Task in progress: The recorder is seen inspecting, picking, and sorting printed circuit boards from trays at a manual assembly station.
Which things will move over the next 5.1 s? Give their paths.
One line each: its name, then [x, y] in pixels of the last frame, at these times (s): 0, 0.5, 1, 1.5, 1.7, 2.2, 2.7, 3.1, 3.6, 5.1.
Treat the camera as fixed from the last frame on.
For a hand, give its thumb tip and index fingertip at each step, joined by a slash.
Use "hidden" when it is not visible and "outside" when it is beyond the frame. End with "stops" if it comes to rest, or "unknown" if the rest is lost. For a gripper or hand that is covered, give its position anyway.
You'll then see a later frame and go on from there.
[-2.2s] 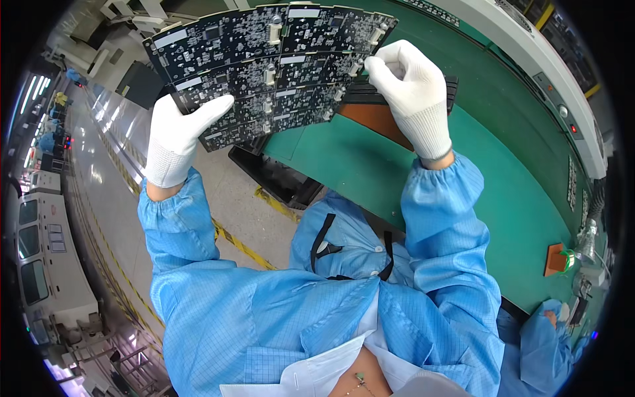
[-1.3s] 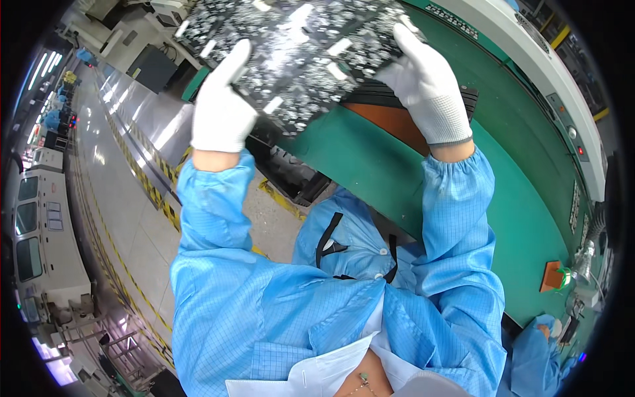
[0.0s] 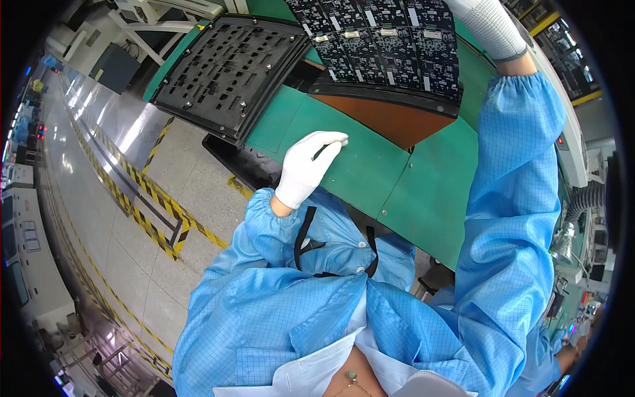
black printed circuit board panel: [382, 40] [411, 42] [395, 54] [445, 63] [499, 120] [502, 123] [494, 146] [493, 159] [510, 192] [526, 189]
thin black circuit board edge strip: hidden hidden [374, 97] [323, 102] [325, 129] [313, 129] hidden hidden hidden hidden
left hand: [336, 147]/[342, 140] [336, 145]/[341, 139] [348, 80]/[353, 89] [296, 92]/[307, 98] [313, 116]/[318, 124] [309, 111]/[313, 122] [301, 61]/[293, 65] [438, 94]/[439, 73] [503, 154]/[493, 129] [531, 168]/[530, 159]
right hand: outside [467, 30]/[463, 26] [475, 34]/[472, 7] [520, 68]/[513, 58] [534, 138]/[522, 126] [518, 157]/[523, 152] [502, 184]/[512, 177] [512, 202]/[517, 194] [500, 234]/[517, 231] [543, 172]/[545, 182]

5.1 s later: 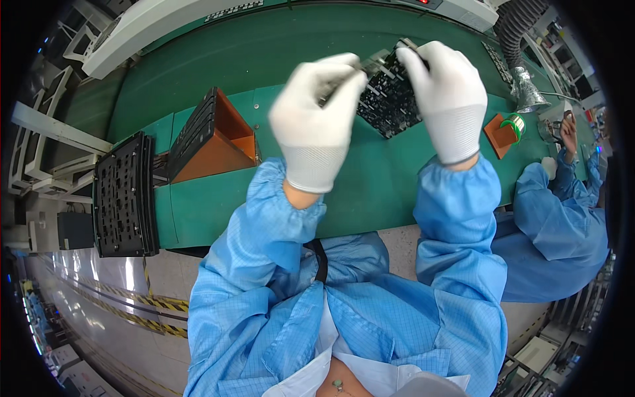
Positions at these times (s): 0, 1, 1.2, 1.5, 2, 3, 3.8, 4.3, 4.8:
black printed circuit board panel: [382, 97] [287, 113] [190, 89] [204, 87] [285, 36] [138, 109] stops
narrow black circuit board section: [405, 74] [367, 30] [367, 30] [367, 30] [367, 30] [367, 30] [367, 30] hidden hidden
left hand: [357, 74]/[347, 65] [301, 96]/[302, 91] [299, 94]/[301, 90] [267, 92]/[287, 89] [293, 98]/[303, 97] [314, 101]/[320, 100] stops
right hand: [402, 54]/[421, 60] [411, 72]/[396, 75] [395, 151]/[386, 151] [395, 104]/[384, 109] [347, 45]/[345, 50] [326, 126]/[316, 102] [325, 127]/[313, 102] unknown

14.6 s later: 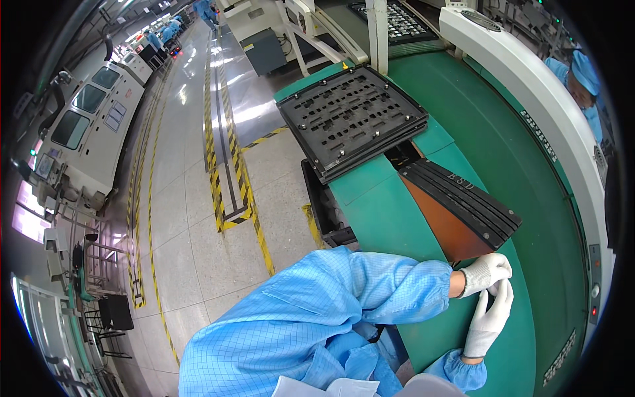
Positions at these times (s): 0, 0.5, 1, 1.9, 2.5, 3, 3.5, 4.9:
black carrier tray loaded with circuit boards: [395, 22] [395, 22] [395, 22] [408, 30] [405, 35] [419, 48] [446, 86] [352, 113]
left hand: [507, 274]/[506, 277] [506, 273]/[507, 276] [497, 300]/[503, 286] [404, 53]/[399, 57] [399, 51]/[397, 53] [414, 59]/[414, 61] [399, 74]/[392, 70] [293, 92]/[291, 98]
right hand: [487, 294]/[505, 278] [489, 293]/[504, 278] [502, 292]/[508, 278] [495, 291]/[495, 283] [490, 295]/[493, 287] [491, 292]/[493, 285] [493, 287]/[495, 280] [392, 208]/[389, 198]

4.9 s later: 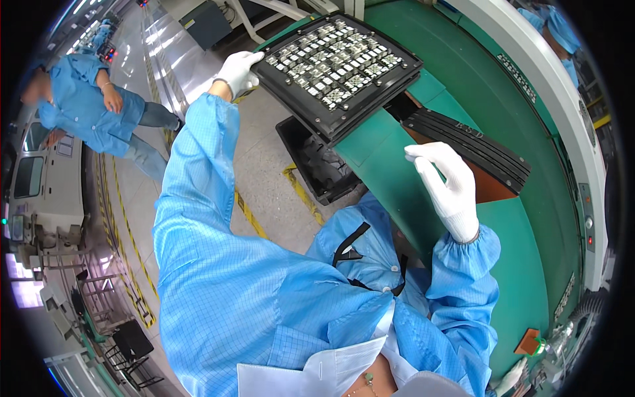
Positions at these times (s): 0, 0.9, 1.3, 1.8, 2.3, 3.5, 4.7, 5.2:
left hand: [262, 55]/[261, 61] [272, 88]/[288, 78] [255, 58]/[258, 52] [271, 55]/[271, 45] [306, 37]/[302, 27] [328, 17]/[327, 14] [344, 50]/[340, 45] [344, 55]/[338, 40]
right hand: [418, 165]/[412, 155] [333, 141]/[342, 111] [373, 85]/[377, 68] [370, 83]/[382, 79] [401, 60]/[414, 63] [368, 34]/[381, 32] [369, 126]/[375, 127] [409, 162]/[408, 162]

